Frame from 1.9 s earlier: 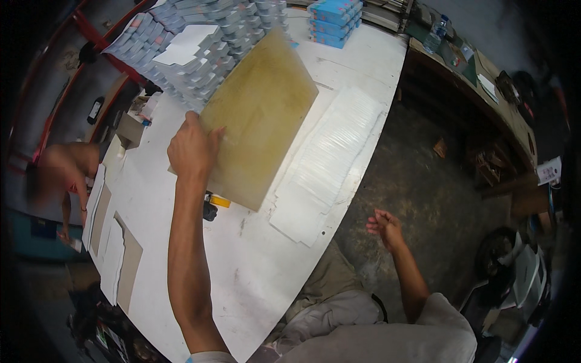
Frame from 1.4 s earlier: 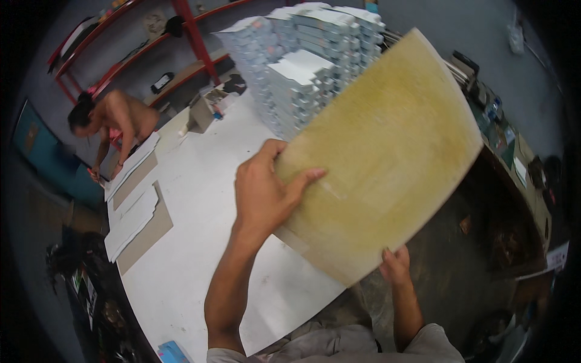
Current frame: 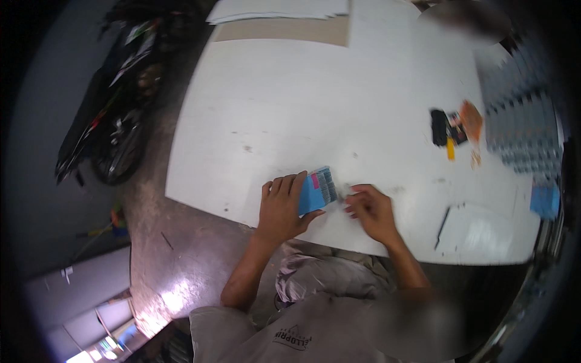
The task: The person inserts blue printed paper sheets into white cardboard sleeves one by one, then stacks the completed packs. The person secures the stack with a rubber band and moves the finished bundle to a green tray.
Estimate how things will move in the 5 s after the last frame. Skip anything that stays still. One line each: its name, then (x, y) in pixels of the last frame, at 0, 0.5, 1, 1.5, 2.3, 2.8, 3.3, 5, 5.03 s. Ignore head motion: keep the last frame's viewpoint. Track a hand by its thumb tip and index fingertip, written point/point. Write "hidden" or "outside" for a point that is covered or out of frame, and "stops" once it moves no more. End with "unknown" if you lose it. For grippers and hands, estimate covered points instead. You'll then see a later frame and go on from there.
bundle of blue printed cartons: (314, 191) (331, 197) (334, 195) (332, 194) (333, 196) (334, 195) (332, 196) (211, 167) (212, 165)
left hand: (318, 205)/(296, 166) (340, 214)/(315, 176) (335, 212)/(314, 177) (333, 211)/(313, 180) (334, 209)/(314, 177) (333, 206)/(312, 176) (331, 208)/(312, 176) (224, 180)/(186, 157) (224, 179)/(185, 155)
right hand: (354, 202)/(355, 191) (334, 220)/(334, 216) (345, 211)/(340, 213) (349, 215)/(346, 216) (313, 234)/(311, 228) (278, 243)/(285, 233) (308, 242)/(300, 240) (380, 303)/(393, 298) (344, 307)/(349, 301)

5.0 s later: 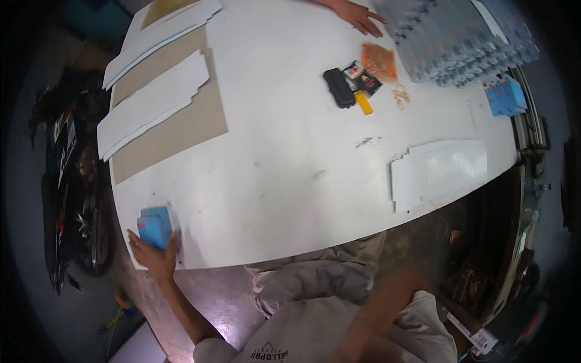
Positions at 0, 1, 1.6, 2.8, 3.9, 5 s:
stack of flat blue cartons: hidden hidden hidden (287, 265) (278, 270) (338, 282)
stack of flat blue cartons: hidden hidden hidden (341, 257) (342, 260) (350, 246)
left hand: (171, 234)/(130, 230) (261, 225)/(238, 208) (260, 227)/(237, 208) (254, 237)/(231, 222) (279, 267)/(278, 256) (352, 291)/(326, 276)
right hand: (281, 322)/(268, 321) (376, 193)/(396, 180) (375, 197)/(391, 188) (371, 200)/(383, 196) (340, 262)/(345, 253) (345, 252)/(357, 247)

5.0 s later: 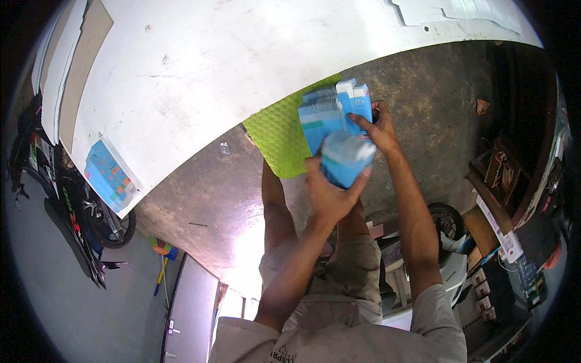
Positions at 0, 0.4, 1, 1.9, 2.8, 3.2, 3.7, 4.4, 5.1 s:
stack of flat blue cartons: (345, 159) (307, 157) (295, 131) (261, 137) (260, 137) (257, 141) (256, 144) (279, 161) (462, 166)
stack of flat blue cartons: (320, 127) (320, 127) (320, 127) (320, 127) (320, 127) (320, 127) (287, 132) (313, 159) (493, 185)
stack of flat blue cartons: (322, 97) (322, 97) (322, 97) (322, 97) (322, 97) (322, 97) (316, 120) (356, 157) (517, 206)
stack of flat blue cartons: (356, 107) (379, 131) (369, 114) (373, 102) (347, 114) (365, 124) (350, 112) (377, 145) (512, 194)
left hand: (366, 171)/(325, 153) (319, 159)/(296, 144) (316, 136)/(281, 138) (281, 131)/(251, 138) (276, 137)/(255, 136) (273, 140)/(251, 138) (271, 140)/(252, 137) (298, 166)/(276, 151) (486, 186)/(461, 163)
right hand: (351, 115)/(367, 107) (374, 140)/(382, 123) (357, 131)/(389, 111) (357, 114)/(385, 99) (334, 134)/(357, 107) (381, 134)/(370, 112) (355, 114)/(359, 105) (369, 155)/(373, 140) (499, 194)/(497, 179)

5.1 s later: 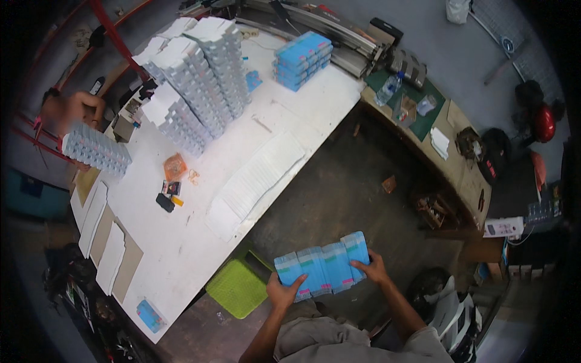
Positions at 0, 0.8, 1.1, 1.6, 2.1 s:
stack of flat blue cartons: (290, 275) (300, 124) (299, 121) (296, 122) (301, 119)
stack of flat blue cartons: (314, 270) (311, 109) stops
stack of flat blue cartons: (337, 266) (322, 98) (318, 96) (320, 100) (319, 93)
stack of flat blue cartons: (357, 255) (331, 90) stops
left hand: (305, 275)/(289, 274) (309, 118)/(293, 131) (313, 120)/(286, 116) (330, 117)/(311, 109) (311, 121)/(286, 124)
right hand: (350, 263)/(356, 252) (329, 94)/(330, 92) (323, 97)/(330, 83) (316, 109)/(315, 93) (321, 103)/(324, 86)

